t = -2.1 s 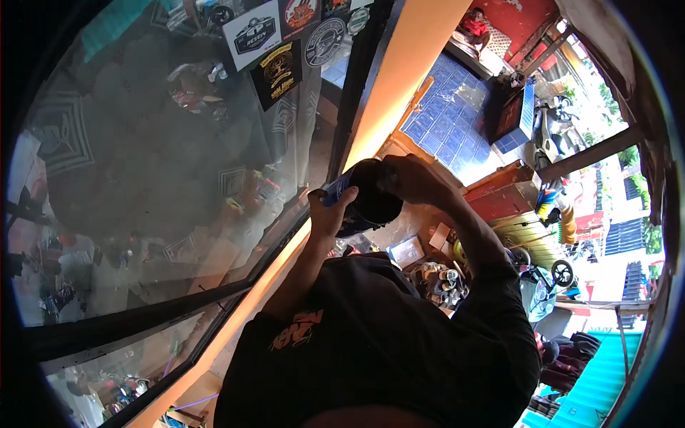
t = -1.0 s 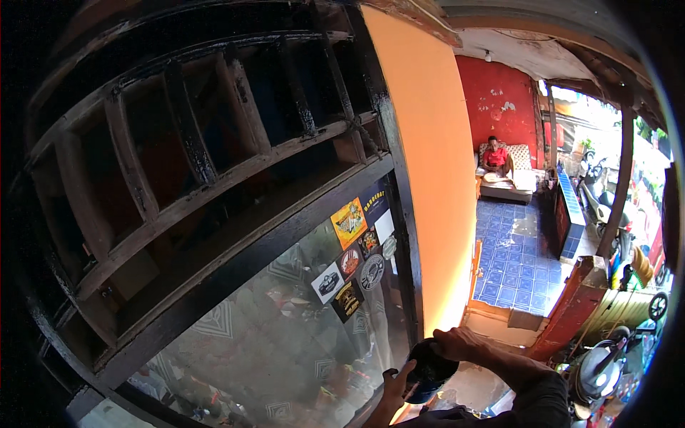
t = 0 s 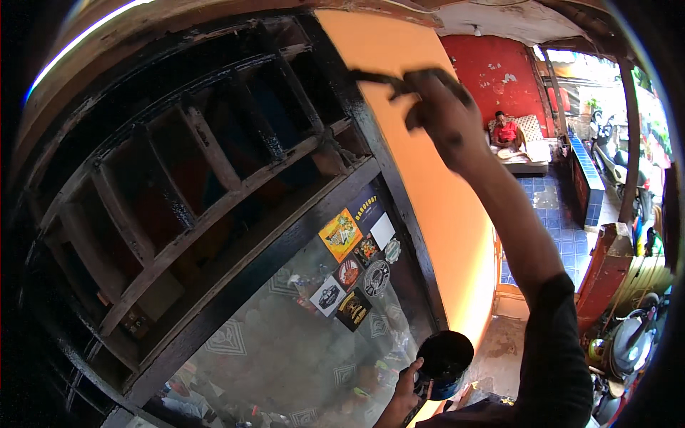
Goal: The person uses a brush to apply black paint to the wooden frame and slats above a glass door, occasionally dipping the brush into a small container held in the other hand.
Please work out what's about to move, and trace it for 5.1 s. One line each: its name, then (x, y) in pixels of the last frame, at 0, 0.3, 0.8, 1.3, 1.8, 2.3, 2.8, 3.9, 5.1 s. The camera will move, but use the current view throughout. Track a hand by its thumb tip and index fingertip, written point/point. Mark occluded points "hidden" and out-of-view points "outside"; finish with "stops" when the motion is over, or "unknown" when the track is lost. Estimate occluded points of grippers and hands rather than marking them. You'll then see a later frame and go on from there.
blue can of black paint: (442, 366) (430, 369) (424, 373) (424, 375) (426, 375) (421, 377) (421, 374) (427, 376) (427, 377)
small red-handled paintbrush: (387, 80) (322, 45) (339, 49) (338, 48) (342, 60) (346, 50) (342, 52) (329, 64) (343, 55)
left hand: (421, 357)/(430, 359) (409, 367)/(417, 366) (410, 374)/(403, 367) (402, 374)/(409, 374) (403, 371)/(409, 375) (399, 376)/(400, 376) (400, 376)/(400, 378) (403, 379)/(399, 380) (406, 379)/(404, 379)
right hand: (414, 93)/(402, 74) (321, 43)/(322, 48) (333, 44)/(335, 47) (330, 49)/(334, 51) (332, 57)/(333, 62) (338, 44)/(337, 50) (334, 42)/(338, 51) (326, 62)/(334, 58) (326, 47)/(333, 41)

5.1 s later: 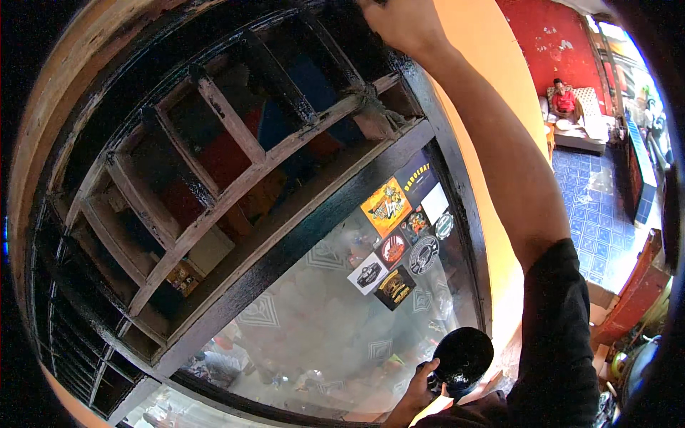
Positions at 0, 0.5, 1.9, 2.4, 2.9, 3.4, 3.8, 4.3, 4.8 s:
blue can of black paint: (459, 363) (460, 362) (468, 362) (467, 362) (466, 363) (474, 364) (473, 362) (479, 360) (472, 361)
small red-handled paintbrush: (378, 2) hidden outside (372, 0) (370, 0) (365, 0) outside outside outside
left hand: (439, 362)/(437, 361) (437, 358)/(439, 362) (450, 366)/(443, 360) (452, 364)/(446, 359) (451, 379)/(444, 362) (452, 363)/(448, 360) (447, 358)/(449, 359) (455, 373)/(451, 354) (457, 373)/(449, 355)
right hand: outside outside outside outside/(369, 2) outside (364, 3)/outside outside outside outside

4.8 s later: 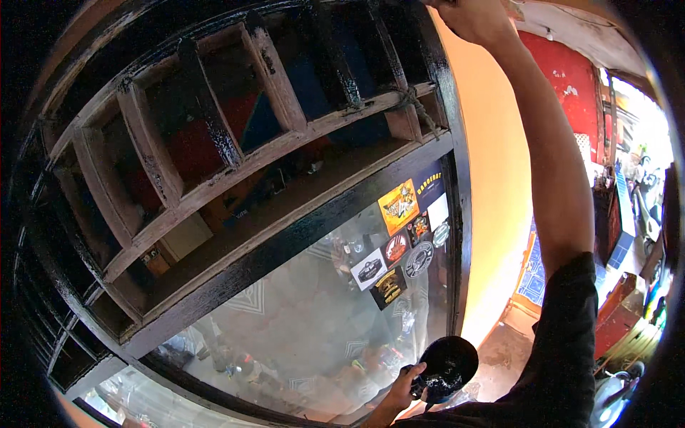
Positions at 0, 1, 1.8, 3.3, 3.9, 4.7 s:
blue can of black paint: (444, 370) (458, 363) (454, 366) (459, 367) (458, 364) (454, 365)
small red-handled paintbrush: (444, 2) outside outside outside (490, 213) (462, 360)
left hand: (429, 380)/(421, 363) (440, 376)/(437, 359) (436, 361)/(428, 358) (443, 359)/(436, 359) stops
right hand: outside outside outside outside (516, 201)/(513, 201) (468, 360)/(459, 356)

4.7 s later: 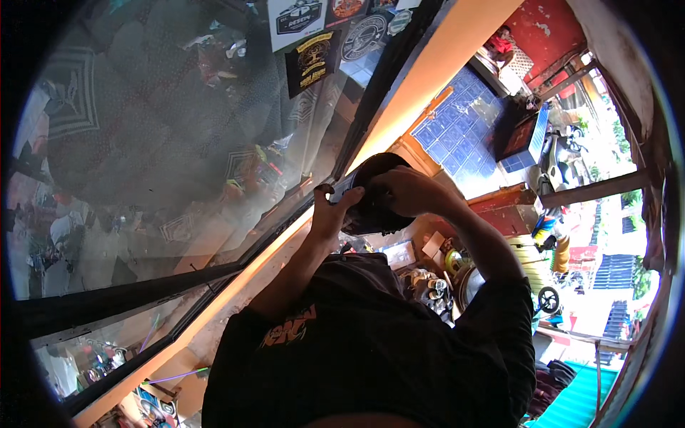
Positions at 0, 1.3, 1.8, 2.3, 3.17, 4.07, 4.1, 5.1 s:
blue can of black paint: (369, 197) (368, 192) (364, 189) (362, 184) (370, 186) (375, 179) (374, 179) (379, 171)
small red-handled paintbrush: (380, 194) (386, 179) (384, 175) (379, 171) (394, 153) hidden hidden hidden
left hand: (360, 186)/(338, 184) (359, 185)/(330, 180) (358, 184)/(328, 179) (359, 176)/(326, 173) (358, 173)/(329, 171) (355, 160)/(352, 165) (353, 160)/(351, 164) (359, 155)/(344, 160)
right hand: (388, 195)/(376, 186) (383, 165)/(391, 162) (381, 165)/(385, 161) (382, 169)/(382, 162) (387, 154)/(398, 146) unknown

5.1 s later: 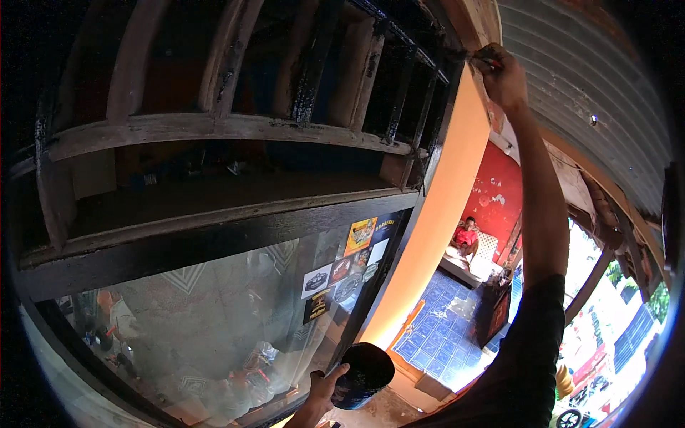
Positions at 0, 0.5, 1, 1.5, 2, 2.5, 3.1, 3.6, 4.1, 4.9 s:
blue can of black paint: (361, 377) (361, 376) (361, 377) (361, 377) (361, 377) (360, 376) (352, 378) (353, 378) (346, 377) (334, 378)
small red-handled paintbrush: (478, 59) (471, 84) (474, 72) (484, 70) (480, 69) (486, 73) (478, 81) (481, 83) (460, 74) (469, 66)
left hand: (344, 365)/(332, 370) (346, 364)/(329, 369) (346, 365)/(332, 369) (346, 365)/(329, 371) (346, 365)/(327, 372) (345, 363)/(329, 368) (335, 367)/(329, 383) (335, 369)/(337, 384) (328, 374)/(330, 380) (328, 390)/(311, 372)
right hand: (472, 59)/(477, 53) (471, 80)/(476, 74) (479, 66)/(480, 61) (477, 67)/(481, 63) (476, 65)/(481, 60) (476, 59)/(482, 63) (475, 69)/(481, 74) (474, 70)/(475, 72) (454, 66)/(456, 68) (465, 58)/(465, 61)

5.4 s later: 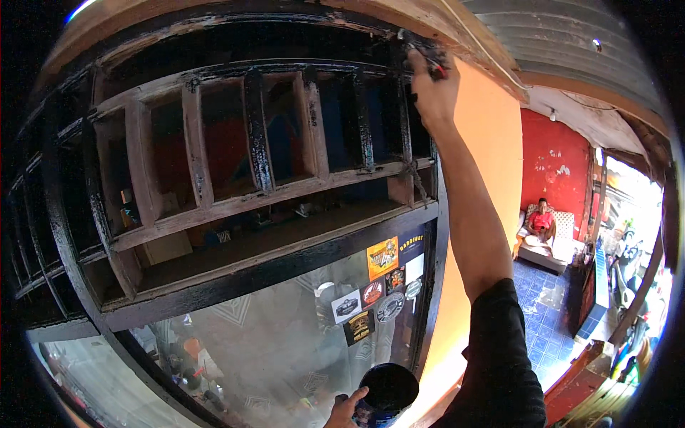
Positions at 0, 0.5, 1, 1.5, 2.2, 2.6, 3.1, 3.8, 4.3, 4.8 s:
blue can of black paint: (385, 395) (393, 397) (397, 398) (399, 396) (391, 398) (393, 397) (392, 398) (391, 397) (399, 399) (396, 400)
small red-handled paintbrush: (422, 50) (434, 58) (446, 62) (425, 58) (445, 59) (427, 60) (439, 69) (428, 64) (440, 55) (456, 65)
left hand: (369, 391)/(369, 403) (377, 395)/(380, 403) (380, 404)/(382, 400) (384, 396)/(382, 394) (375, 388)/(371, 393) (379, 387)/(370, 389) (372, 389)/(373, 394) (372, 388)/(369, 391) (379, 389)/(376, 396) (377, 390)/(377, 394)
right hand: (414, 50)/(424, 53) (427, 52)/(439, 55) (435, 56)/(439, 63) (421, 51)/(431, 50) (446, 46)/(443, 53) (419, 53)/(425, 54) (437, 58)/(437, 69) (451, 52)/(447, 54) (431, 52)/(441, 47) (443, 59)/(445, 59)

